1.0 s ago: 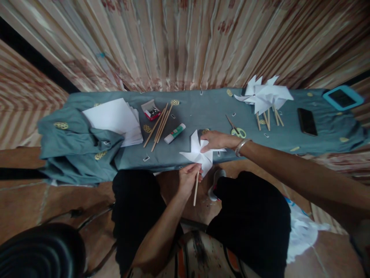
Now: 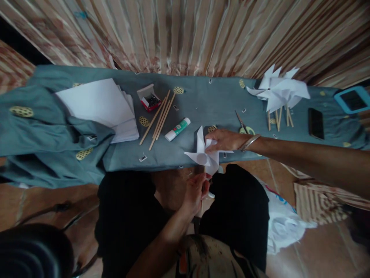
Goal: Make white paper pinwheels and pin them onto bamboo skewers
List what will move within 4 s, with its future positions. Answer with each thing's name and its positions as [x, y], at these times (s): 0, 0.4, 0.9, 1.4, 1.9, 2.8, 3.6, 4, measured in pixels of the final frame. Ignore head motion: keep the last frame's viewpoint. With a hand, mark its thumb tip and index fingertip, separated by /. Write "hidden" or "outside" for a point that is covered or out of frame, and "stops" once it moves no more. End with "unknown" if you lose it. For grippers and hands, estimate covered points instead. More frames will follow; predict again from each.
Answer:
white paper pinwheel on bamboo skewer: [205, 152] [205, 152] [205, 153] [205, 152] [209, 149] [233, 119] [244, 120] [242, 115]
left hand: [209, 173]/[210, 179] [208, 172]/[211, 178] [210, 171]/[213, 179] [210, 172]/[213, 177] [215, 174]/[214, 176] [231, 141]/[227, 147] [234, 144]/[225, 146] [232, 148]/[221, 148]
right hand: [206, 153]/[213, 150] [206, 152]/[212, 150] [207, 152]/[212, 150] [205, 153]/[211, 150] [211, 140]/[211, 138] [243, 126]/[233, 128] [244, 123]/[238, 122] [244, 122]/[236, 120]

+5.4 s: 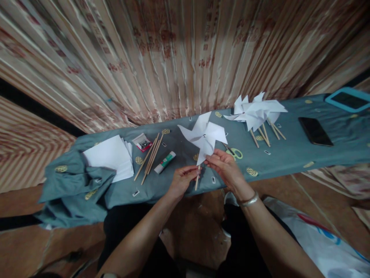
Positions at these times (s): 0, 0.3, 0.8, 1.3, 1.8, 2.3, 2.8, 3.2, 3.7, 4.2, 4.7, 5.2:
right hand: [205, 156]/[207, 154] [204, 156]/[205, 154] [234, 141]/[235, 139] [222, 149]/[226, 144] [215, 153]/[218, 148] [206, 159]/[210, 155] [207, 157]/[209, 157] [232, 141]/[234, 137] [225, 146]/[230, 140] [219, 150]/[223, 144] [211, 156]/[215, 148] [205, 158]/[209, 151]

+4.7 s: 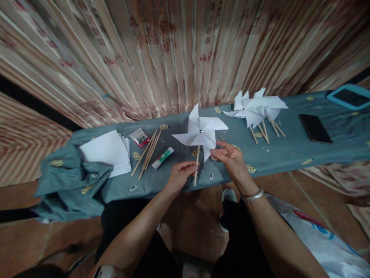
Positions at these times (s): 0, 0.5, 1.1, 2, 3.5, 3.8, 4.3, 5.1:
right hand: [209, 152]/[213, 144] [203, 154]/[208, 147] [234, 138]/[237, 136] [224, 143]/[228, 137] [208, 153]/[211, 148] [204, 155]/[209, 150] [203, 156]/[207, 151] [208, 151]/[209, 152]

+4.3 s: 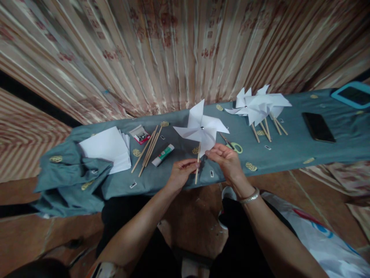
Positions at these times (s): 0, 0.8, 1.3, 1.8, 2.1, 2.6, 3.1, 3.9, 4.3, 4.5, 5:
right hand: [204, 154]/[207, 148] [209, 149]/[210, 149] [225, 140]/[229, 133] [221, 143]/[223, 138] [218, 145]/[220, 140] [212, 148]/[215, 144] [209, 150]/[211, 146] [200, 153]/[206, 156] [199, 153]/[206, 160] [198, 154]/[203, 160] [202, 155]/[200, 158]

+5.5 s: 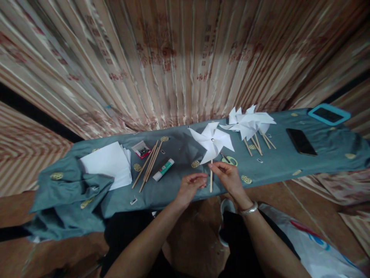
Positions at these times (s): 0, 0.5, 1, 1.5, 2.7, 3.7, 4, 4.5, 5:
white paper pinwheel on bamboo skewer: [212, 141] [209, 141] [200, 143] [198, 142] [205, 146] [205, 146] [206, 147] [211, 154] [214, 154]
left hand: [211, 178]/[208, 176] [210, 178]/[207, 174] [208, 172]/[207, 174] [205, 172]/[203, 173] [209, 177]/[206, 178] [210, 175]/[206, 176] [211, 177]/[208, 178] [213, 187]/[210, 188] [215, 190]/[214, 191]
right hand: [209, 165]/[209, 170] [206, 166]/[206, 171] [201, 167]/[200, 172] [201, 162]/[199, 170] [215, 151]/[214, 155] [213, 154]/[209, 159] [233, 146]/[231, 152] [230, 151]/[227, 150] [237, 152]/[229, 158]

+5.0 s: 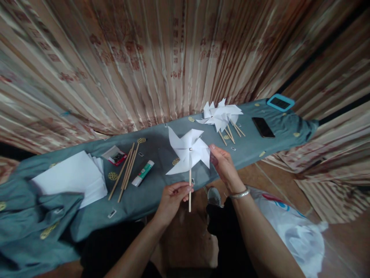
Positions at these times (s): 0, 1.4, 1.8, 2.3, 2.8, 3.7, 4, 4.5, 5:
white paper pinwheel on bamboo skewer: [190, 151] [185, 146] [186, 147] [187, 149] [186, 147] [184, 148] stops
left hand: [194, 186]/[194, 186] [188, 176]/[188, 178] stops
right hand: [210, 145]/[204, 153] [200, 145]/[200, 150] [200, 147]/[199, 151] [201, 146]/[200, 150] [199, 148]/[199, 152] [196, 151]/[197, 156] [195, 152]/[195, 157] [192, 154]/[193, 160] [190, 156]/[191, 163]

